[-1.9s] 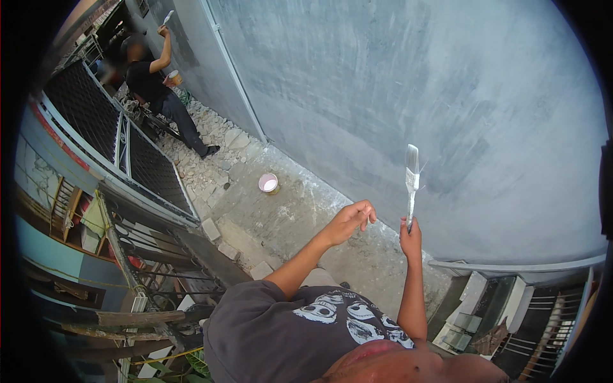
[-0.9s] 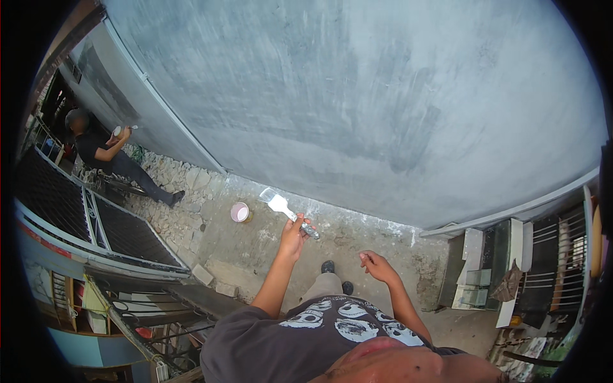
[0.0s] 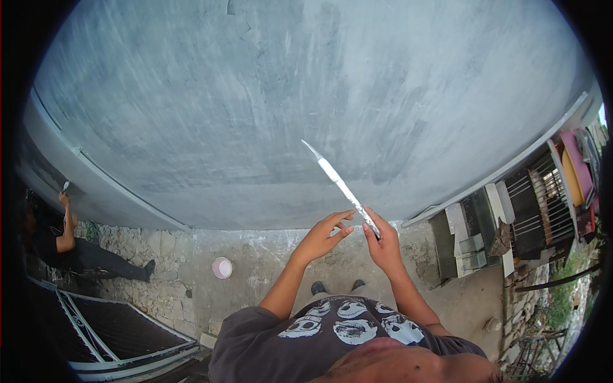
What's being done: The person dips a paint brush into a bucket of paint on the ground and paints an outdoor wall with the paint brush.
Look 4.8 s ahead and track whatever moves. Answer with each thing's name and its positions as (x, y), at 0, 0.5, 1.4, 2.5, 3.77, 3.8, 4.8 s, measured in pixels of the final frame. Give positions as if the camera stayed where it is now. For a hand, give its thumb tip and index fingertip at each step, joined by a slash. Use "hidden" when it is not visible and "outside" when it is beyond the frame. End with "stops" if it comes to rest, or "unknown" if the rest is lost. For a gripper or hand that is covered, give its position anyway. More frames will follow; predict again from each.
white paint brush: (340, 183) (403, 64) (412, 89) (447, 147) (430, 165) (424, 173) (414, 212)
left hand: (352, 230)/(352, 212) (311, 241)/(313, 228) (311, 236)/(310, 225) (328, 241)/(326, 230) (415, 238)/(411, 230) (416, 237)/(413, 229) (420, 230)/(415, 222)
right hand: (368, 225)/(369, 205) (422, 127)/(430, 102) (407, 152)/(420, 129) (443, 182)/(441, 179) (431, 190)/(424, 191) (424, 199)/(418, 202) (414, 217)/(410, 221)

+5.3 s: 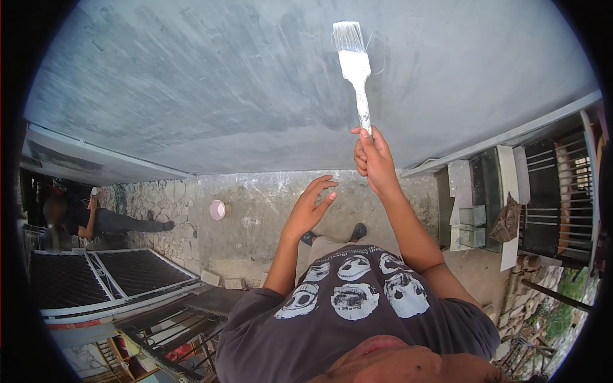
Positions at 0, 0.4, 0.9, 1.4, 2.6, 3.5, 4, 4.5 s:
white paint brush: (358, 81) (387, 163) (402, 146) (415, 149) (370, 148) (338, 160) (462, 142) (454, 146)
left hand: (335, 196)/(335, 186) (323, 197)/(324, 188) (317, 196)/(319, 187) (315, 195)/(316, 186) (334, 187)/(336, 177) (339, 185)/(340, 175) (347, 221)/(350, 210) (363, 213)/(367, 202)
right hand: (365, 131)/(353, 135) (384, 177)/(382, 182) (387, 170)/(389, 172) (408, 175)/(409, 177) (378, 175)/(382, 175) (366, 179)/(371, 176) (454, 166)/(455, 167) (448, 168)/(447, 169)

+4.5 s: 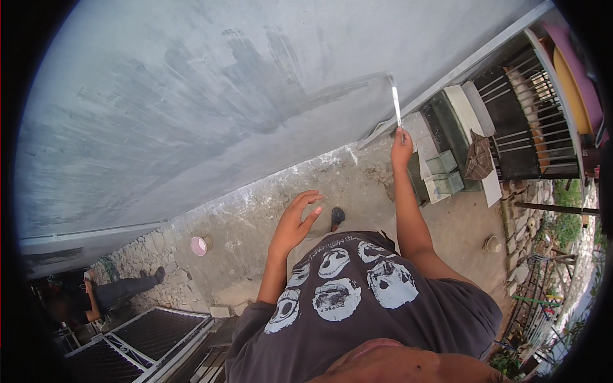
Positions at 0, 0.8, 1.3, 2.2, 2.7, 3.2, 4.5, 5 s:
white paint brush: (397, 105) (419, 104) (395, 104) (368, 106) (421, 90) (426, 94) (410, 86) (374, 106)
left hand: (320, 211)/(321, 198) (301, 207)/(301, 196) (293, 205)/(294, 194) (276, 209)/(276, 199) (271, 208)/(272, 199) (269, 208)/(269, 199) (238, 217)/(239, 207) (234, 210)/(236, 199)
right hand: (397, 129)/(397, 131) (411, 123)/(410, 124) (400, 128)/(401, 127) (387, 131)/(387, 131) (415, 115)/(414, 115) (420, 117)/(421, 116) (419, 109)/(422, 107) (396, 127)/(396, 124)

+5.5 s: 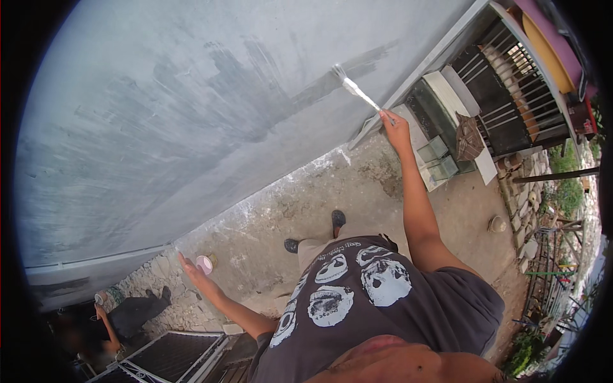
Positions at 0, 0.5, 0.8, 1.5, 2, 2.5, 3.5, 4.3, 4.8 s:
white paint brush: (360, 93) (366, 90) (390, 88) (411, 86) (408, 84) (417, 79) (424, 73) (362, 102) (392, 84)
left hand: (187, 265)/(181, 253) (182, 283)/(179, 268) (178, 279)/(178, 263) (180, 270)/(181, 256) (184, 268)/(187, 255) (185, 249)/(188, 237) (194, 226)/(197, 214) (190, 235)/(194, 222) (193, 244)/(197, 230)
right hand: (386, 109)/(388, 107) (382, 112)/(381, 111) (395, 112)/(396, 107) (414, 104)/(412, 99) (412, 105)/(412, 99) (417, 102)/(418, 92) (427, 98)/(429, 92) (396, 115)/(393, 104) (401, 105)/(401, 95)

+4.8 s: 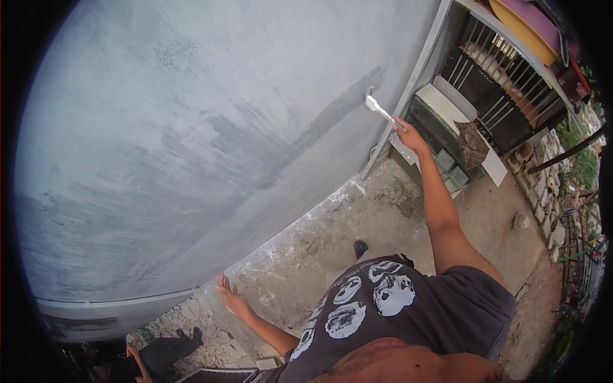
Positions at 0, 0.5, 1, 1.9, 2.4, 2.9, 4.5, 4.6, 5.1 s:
white paint brush: (379, 110) (310, 219) (305, 157) (298, 136) (304, 136) (373, 231) (233, 170) (258, 197) (190, 160)
right hand: (392, 129)/(391, 119) (333, 213)/(328, 217) (319, 176)/(318, 179) (310, 144)/(308, 137) (329, 166)/(331, 164) (387, 238)/(393, 234) (253, 196)/(248, 197) (270, 211)/(266, 215) (224, 177)/(210, 187)

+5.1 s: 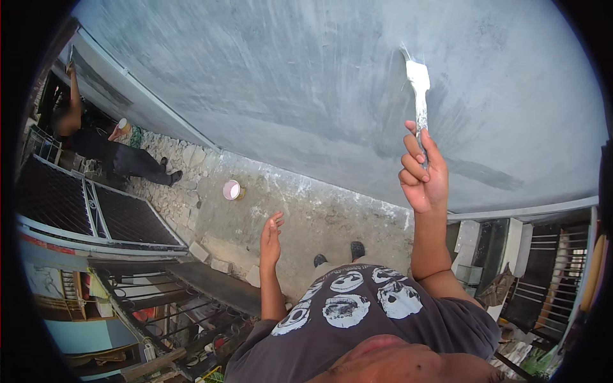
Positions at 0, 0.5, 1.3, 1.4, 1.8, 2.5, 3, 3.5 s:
white paint brush: (420, 92) (396, 155) (406, 159) (405, 160) (457, 82) (492, 59) (397, 128) (405, 138)
left hand: (271, 221)/(280, 215) (252, 219)/(264, 214) (236, 228)/(248, 222) (234, 228)/(246, 222) (231, 227)/(243, 219) (233, 227)/(246, 218) (232, 232)/(244, 226) unknown
right hand: (426, 135)/(408, 125) (395, 172)/(387, 169) (408, 169)/(402, 163) (411, 164)/(404, 158) (446, 132)/(439, 112) (480, 133)/(473, 99) (396, 145)/(390, 142) (409, 154)/(400, 152)

